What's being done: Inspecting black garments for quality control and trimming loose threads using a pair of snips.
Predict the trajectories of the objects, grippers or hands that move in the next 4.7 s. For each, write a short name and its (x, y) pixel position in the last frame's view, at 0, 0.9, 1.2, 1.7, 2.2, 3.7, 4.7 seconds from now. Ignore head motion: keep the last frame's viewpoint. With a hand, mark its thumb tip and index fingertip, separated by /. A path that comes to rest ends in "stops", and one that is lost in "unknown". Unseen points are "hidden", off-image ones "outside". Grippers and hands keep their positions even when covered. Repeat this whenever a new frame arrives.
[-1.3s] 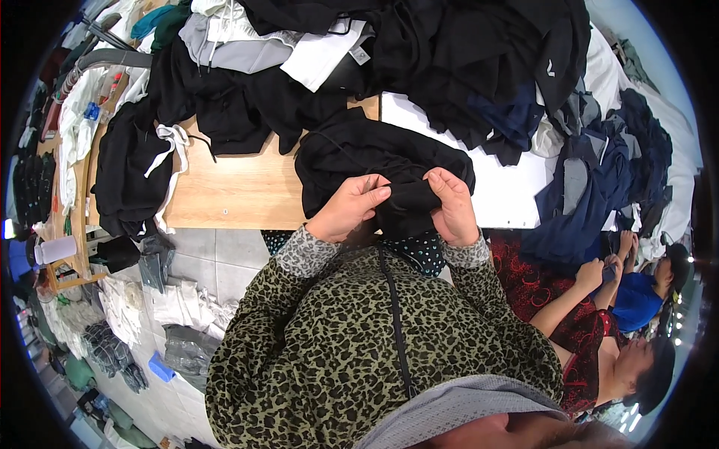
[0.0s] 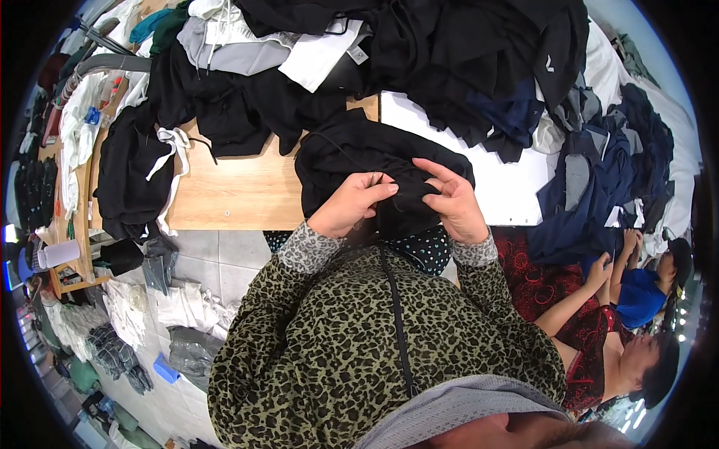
metal thread snips: hidden hidden hidden hidden (368, 200) hidden (398, 202)
left hand: (395, 185)/(393, 189) (391, 183)/(392, 185) (390, 182)/(391, 184) (397, 181)/(398, 181) (394, 184)/(396, 185) (406, 178)/(403, 179) (404, 218)/(393, 194)
right hand: (422, 198)/(415, 161) (423, 187)/(418, 158) (425, 186)/(419, 158) (425, 186)/(419, 159) (424, 187)/(422, 157) (412, 195)/(407, 187) (424, 183)/(417, 187)

